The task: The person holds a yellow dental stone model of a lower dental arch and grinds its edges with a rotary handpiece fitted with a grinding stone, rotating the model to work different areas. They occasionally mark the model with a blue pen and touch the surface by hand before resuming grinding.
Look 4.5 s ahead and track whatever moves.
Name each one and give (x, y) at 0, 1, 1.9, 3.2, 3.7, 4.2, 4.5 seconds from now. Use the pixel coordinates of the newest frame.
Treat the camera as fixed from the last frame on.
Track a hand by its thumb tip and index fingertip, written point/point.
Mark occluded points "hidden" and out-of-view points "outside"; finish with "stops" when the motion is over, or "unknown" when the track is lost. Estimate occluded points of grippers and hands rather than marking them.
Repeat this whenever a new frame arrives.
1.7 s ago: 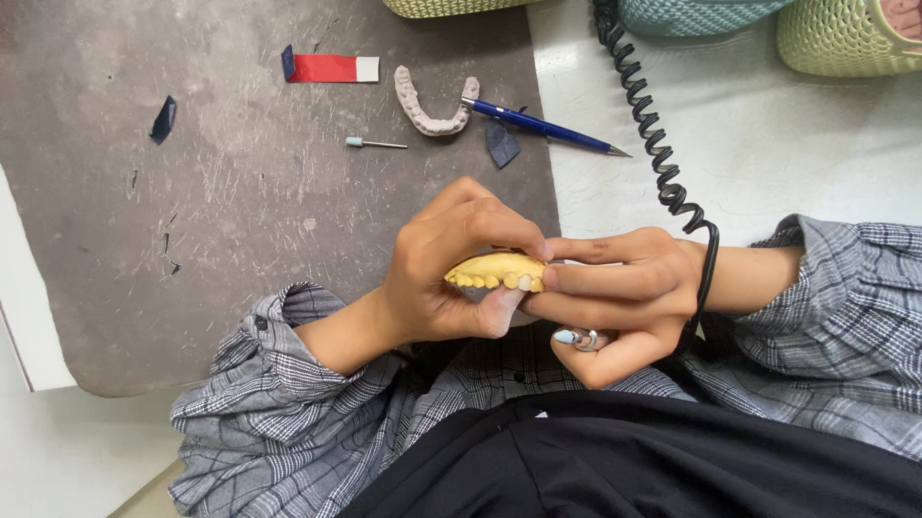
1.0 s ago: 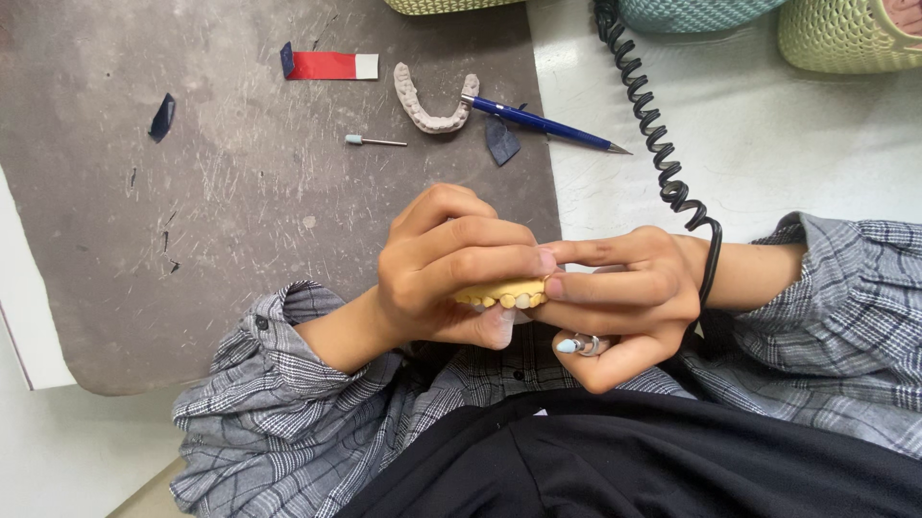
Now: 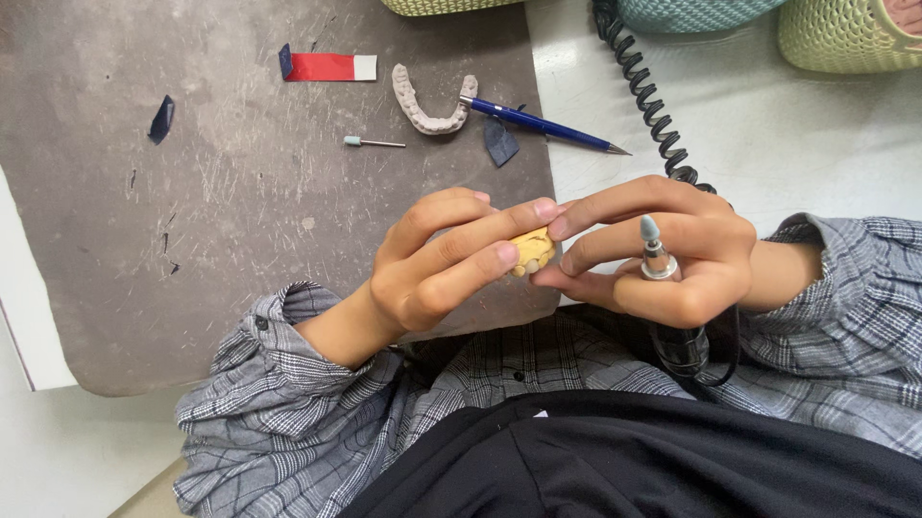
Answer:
yellow dental stone model: (530, 250) (526, 235) (522, 237) (522, 191) (533, 204) (547, 223) (549, 218)
black corded rotary handpiece: (671, 305) (657, 306) (654, 303) (750, 217) (806, 235) (815, 250) (813, 249)
left hand: (531, 259)/(500, 244) (525, 261)/(509, 276) (528, 267)/(512, 292) (482, 198)/(545, 166) (486, 192)/(567, 175) (505, 212)/(563, 213) (507, 207)/(569, 203)
right hand: (536, 265)/(621, 274) (529, 272)/(610, 270) (533, 282)/(613, 281) (653, 205)/(606, 178) (642, 243)/(662, 221) (621, 238)/(654, 212) (615, 231)/(644, 208)

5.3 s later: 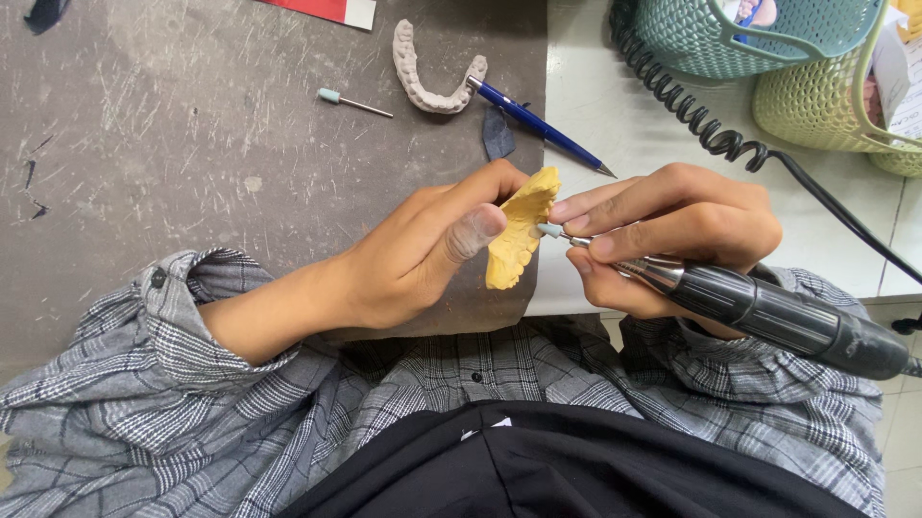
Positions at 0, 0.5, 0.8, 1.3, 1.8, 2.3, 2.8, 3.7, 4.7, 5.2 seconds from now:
yellow dental stone model: (520, 227) (523, 225) (521, 225) (525, 228) (524, 228) (522, 226) (535, 236) (518, 246) (527, 276) (515, 276)
black corded rotary handpiece: (732, 296) (733, 293) (729, 293) (748, 278) (739, 285) (736, 285) (759, 248) (723, 312) (728, 337) (731, 331)
left hand: (491, 215)/(532, 213) (493, 213)/(534, 208) (494, 213)/(530, 211) (494, 218)/(532, 211) (500, 217)/(535, 206) (494, 215)/(535, 203) (519, 244)/(545, 185) (532, 289)/(521, 206) (514, 292)/(531, 227) (496, 272)/(525, 240)
right hand: (568, 255)/(600, 236) (569, 254)/(603, 235) (565, 253)/(595, 233) (584, 250)/(617, 234) (575, 252)/(609, 232) (567, 248)/(600, 228) (639, 221)/(676, 188) (665, 334)/(630, 256) (583, 287)/(635, 274) (572, 303)/(612, 278)

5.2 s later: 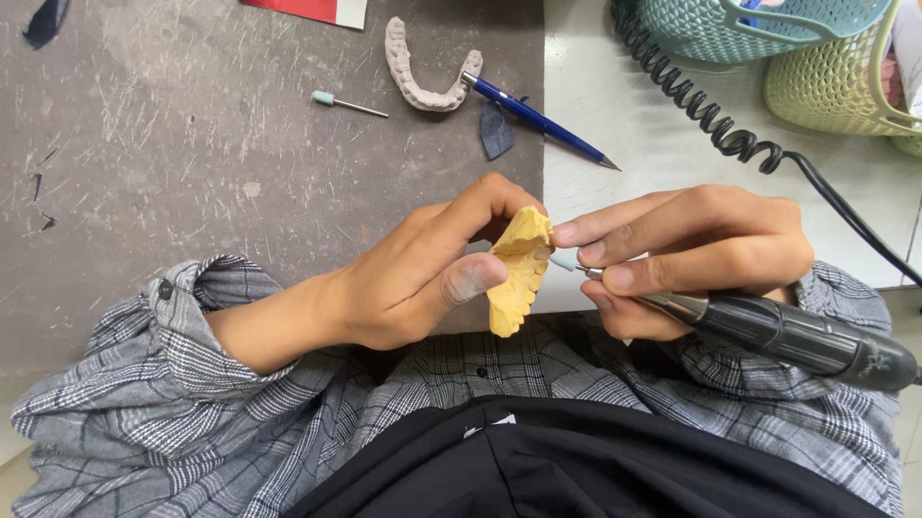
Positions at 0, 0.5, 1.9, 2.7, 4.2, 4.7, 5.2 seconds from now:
black corded rotary handpiece: (746, 322) (746, 327) (758, 306) (748, 309) (752, 311) (735, 315) (742, 286)
left hand: (500, 266)/(531, 232) (496, 270)/(531, 241) (489, 264)/(533, 239) (489, 252)/(532, 231) (511, 304)/(511, 222) (524, 309)/(507, 220) (531, 289)/(532, 226)
right hand: (580, 296)/(621, 270) (578, 289)/(613, 274) (579, 288)/(615, 262) (581, 274)/(614, 261) (688, 347)/(662, 234) (664, 344)/(656, 244) (658, 251)/(636, 210)

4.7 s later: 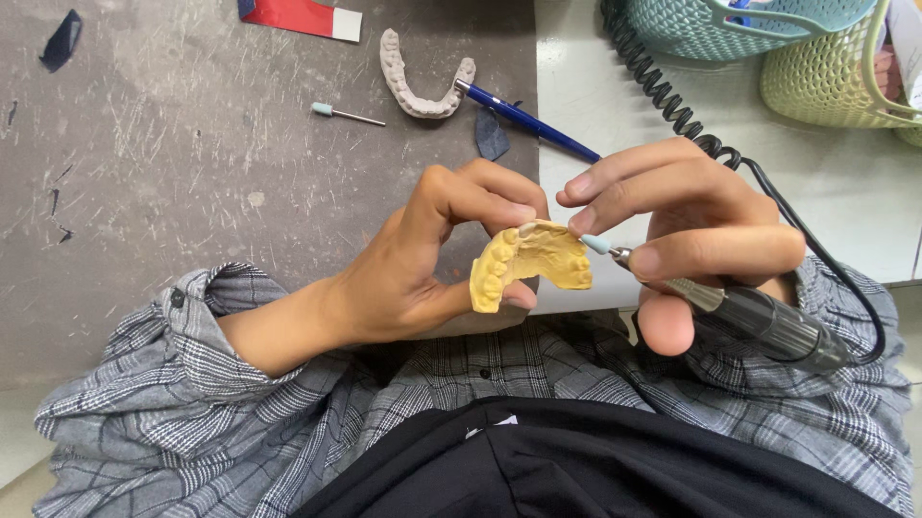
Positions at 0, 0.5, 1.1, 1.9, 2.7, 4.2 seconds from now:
yellow dental stone model: (530, 256) (531, 252) (531, 246) (522, 249) (518, 208) (510, 185)
black corded rotary handpiece: (738, 309) (745, 281) (690, 294) (651, 307) (654, 268) (674, 245)
left hand: (527, 308)/(508, 219) (534, 288)/(531, 225) (532, 298)/(527, 221) (511, 270)/(520, 221) (498, 223)/(493, 194) (500, 219)/(478, 167)
right hand: (667, 340)/(657, 240) (658, 247)/(637, 206) (563, 252)/(628, 231) (542, 259)/(602, 256) (534, 202)/(574, 190) (536, 211)/(600, 175)

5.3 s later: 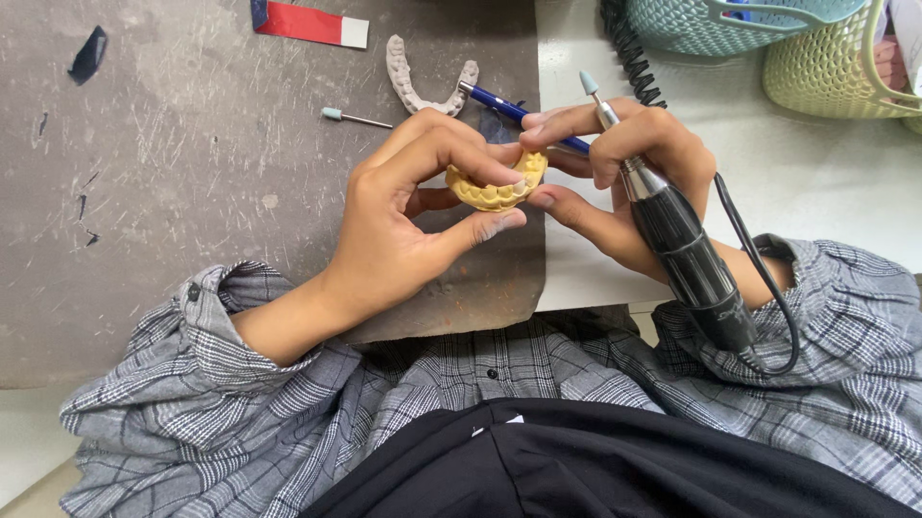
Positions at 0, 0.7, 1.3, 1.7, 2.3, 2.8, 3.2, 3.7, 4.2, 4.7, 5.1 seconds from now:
yellow dental stone model: (498, 190) (534, 183) (537, 177) (521, 187) (506, 189) (507, 185) (509, 187) (511, 193) (511, 201) (489, 197) (454, 199)
black corded rotary handpiece: (673, 235) (688, 222) (697, 225) (708, 205) (689, 237) (681, 222) (682, 223) (677, 232) (688, 239) (661, 248) (650, 260)
left hand: (514, 218)/(506, 179) (515, 237)/(516, 182) (516, 236)/(523, 197) (504, 223)/(513, 183) (511, 228)/(483, 163) (512, 223)/(500, 160) (510, 223)/(500, 168) (509, 225)/(498, 173) (519, 237)/(496, 187) (493, 239)/(463, 225) (476, 229)/(450, 207)
right hand: (537, 193)/(590, 161) (564, 176)/(605, 152) (569, 178)/(609, 164) (561, 188)/(625, 138) (551, 217)/(613, 177) (549, 209)/(605, 185) (551, 206)/(605, 181) (549, 212)/(607, 188) (551, 220)/(608, 195) (533, 217)/(592, 183) (527, 229)/(574, 198)

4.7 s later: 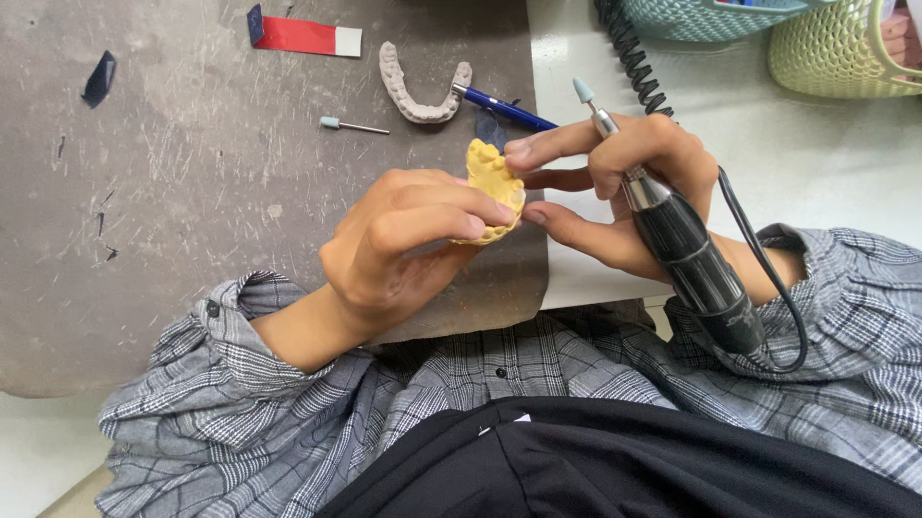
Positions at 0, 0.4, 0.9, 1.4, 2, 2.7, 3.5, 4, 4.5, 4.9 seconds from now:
yellow dental stone model: (493, 190) (458, 193) (451, 194) (460, 199) (472, 204) (524, 187) (526, 187) (526, 183) (488, 188) (482, 203)
black corded rotary handpiece: (673, 233) (662, 246) (650, 230) (646, 216) (646, 222) (677, 246) (680, 240) (696, 217) (655, 210) (628, 223)
left hand: (500, 233)/(466, 219) (483, 223)/(453, 201) (477, 218)/(452, 207) (483, 207)/(457, 191) (499, 228)/(461, 195) (503, 199)/(483, 150) (505, 199)/(492, 153) (509, 203)/(479, 160) (517, 220)/(471, 176) (522, 229)/(482, 186)
right hand: (540, 208)/(598, 169) (534, 221)/(581, 186) (526, 214)/(562, 186) (525, 190)/(554, 185) (521, 202)/(560, 179) (542, 230)/(609, 183) (544, 226)/(608, 179) (559, 200)/(613, 151) (533, 178)/(567, 163) (516, 198)/(544, 182)

